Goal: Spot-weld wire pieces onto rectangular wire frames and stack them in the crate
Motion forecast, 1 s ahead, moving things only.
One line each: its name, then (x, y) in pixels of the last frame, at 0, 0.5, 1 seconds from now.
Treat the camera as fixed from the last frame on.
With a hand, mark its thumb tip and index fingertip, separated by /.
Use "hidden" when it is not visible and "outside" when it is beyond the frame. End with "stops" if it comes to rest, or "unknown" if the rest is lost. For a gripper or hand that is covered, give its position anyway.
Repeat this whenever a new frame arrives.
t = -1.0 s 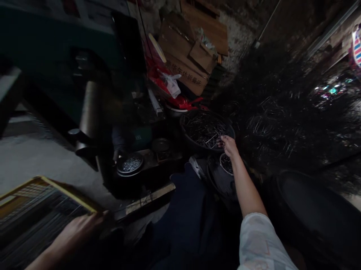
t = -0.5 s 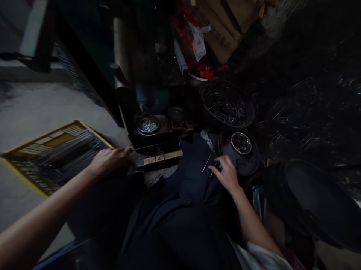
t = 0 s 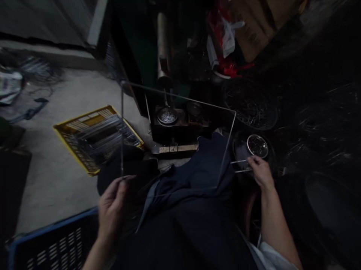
rectangular wire frame: hidden (194, 171) (182, 166)
U-shaped wire piece: (241, 166) (206, 148) (185, 132)
right hand: (248, 157)/(248, 159) (213, 137)/(215, 139) (189, 123)/(191, 126)

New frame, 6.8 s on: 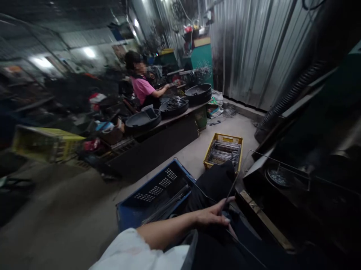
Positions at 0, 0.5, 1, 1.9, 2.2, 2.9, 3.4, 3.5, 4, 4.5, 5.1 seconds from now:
rectangular wire frame: (282, 210) (279, 204) (289, 210) (295, 196) (294, 199) (296, 199) (296, 197) (295, 197) (307, 173) (316, 146) (318, 145)
U-shaped wire piece: (299, 180) (296, 176) (295, 164) (314, 166) (316, 167) (315, 166) (316, 165) (314, 165) (326, 147) (328, 124) (330, 123)
straight wire rod: hidden hidden (287, 198) (302, 204) (303, 206) (302, 202) (302, 201) (301, 201) (311, 183) (319, 150) (321, 148)
left hand: (228, 222)/(233, 199) (225, 220)/(236, 200) (237, 208)/(240, 188) (249, 203)/(246, 184) (248, 203)/(247, 184) (247, 201)/(244, 183) (247, 198)/(245, 182) (248, 198)/(245, 182) (261, 180)/(259, 164) (273, 154)/(271, 142) (274, 152)/(272, 140)

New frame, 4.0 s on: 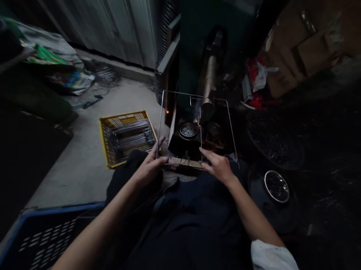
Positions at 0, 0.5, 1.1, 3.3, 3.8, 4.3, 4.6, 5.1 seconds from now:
rectangular wire frame: (196, 129) (194, 102) (195, 99) hidden hidden (187, 145) (177, 146) (175, 146)
U-shaped wire piece: (199, 101) (194, 77) (195, 76) hidden hidden hidden hidden hidden
straight wire rod: (201, 135) (197, 104) (197, 102) hidden hidden hidden hidden hidden
short wire piece: hidden hidden hidden hidden hidden (253, 165) (200, 146) (189, 139)
left hand: (168, 160)/(162, 140) (169, 125)/(164, 110) (169, 121)/(164, 107) unknown
right hand: (204, 163)/(199, 148) (205, 130)/(207, 117) (205, 127)/(208, 114) unknown

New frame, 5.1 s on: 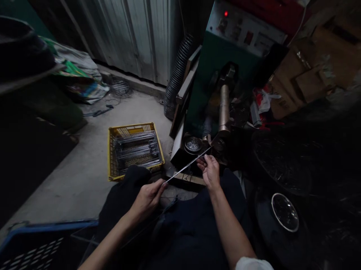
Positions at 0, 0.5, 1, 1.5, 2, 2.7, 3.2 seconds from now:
rectangular wire frame: (189, 165) (191, 178) (193, 174) (202, 167) (193, 166) (195, 158) (194, 156)
short wire piece: (201, 157) (210, 171) (211, 167) (218, 167) (207, 158) (208, 152) (208, 149)
left hand: (166, 185)/(162, 194) (169, 185)/(163, 192) (175, 181)/(171, 186) (176, 184)/(176, 184) (170, 185)/(171, 184) (173, 176)/(173, 177) (173, 171)/(173, 173)
right hand: (206, 155)/(206, 158) (211, 172)/(211, 173) (213, 168)/(212, 169) (221, 164)/(219, 166) (211, 158)/(211, 160) (212, 152)/(212, 153) (211, 149)/(212, 150)

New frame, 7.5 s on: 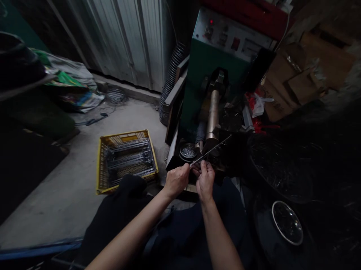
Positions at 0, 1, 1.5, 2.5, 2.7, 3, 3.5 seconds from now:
rectangular wire frame: (210, 151) (209, 150) (214, 147) (217, 155) (207, 170) (139, 169) (106, 146)
left hand: (187, 169)/(187, 172) (188, 165)/(188, 168) (194, 160)/(193, 163) (194, 158)/(194, 160) (175, 169)/(180, 169) (101, 177)/(107, 176) (71, 171)/(73, 172)
right hand: (203, 160)/(201, 163) (203, 156)/(201, 159) (208, 155)/(205, 159) (204, 202)/(204, 205) (204, 213)/(201, 214) (202, 214)/(201, 215) (194, 213)/(194, 215)

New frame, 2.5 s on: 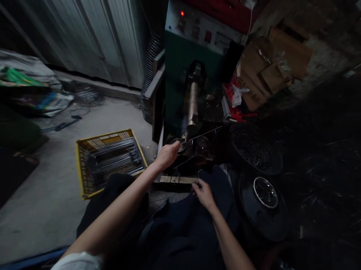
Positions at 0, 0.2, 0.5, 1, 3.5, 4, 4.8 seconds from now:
rectangular wire frame: (200, 143) (192, 157) (125, 164) (84, 147) hidden hidden hidden
rectangular wire frame: hidden hidden hidden hidden hidden (155, 186) (178, 190)
left hand: (179, 147)/(179, 150) (162, 159)/(167, 159) (84, 175)/(90, 174) (47, 176)/(48, 178) unknown
right hand: (193, 185)/(193, 188) (193, 195)/(191, 196) (192, 197)/(192, 198) (185, 197)/(185, 199) (254, 150)/(253, 151) (257, 153)/(260, 149) (219, 148)/(219, 149)

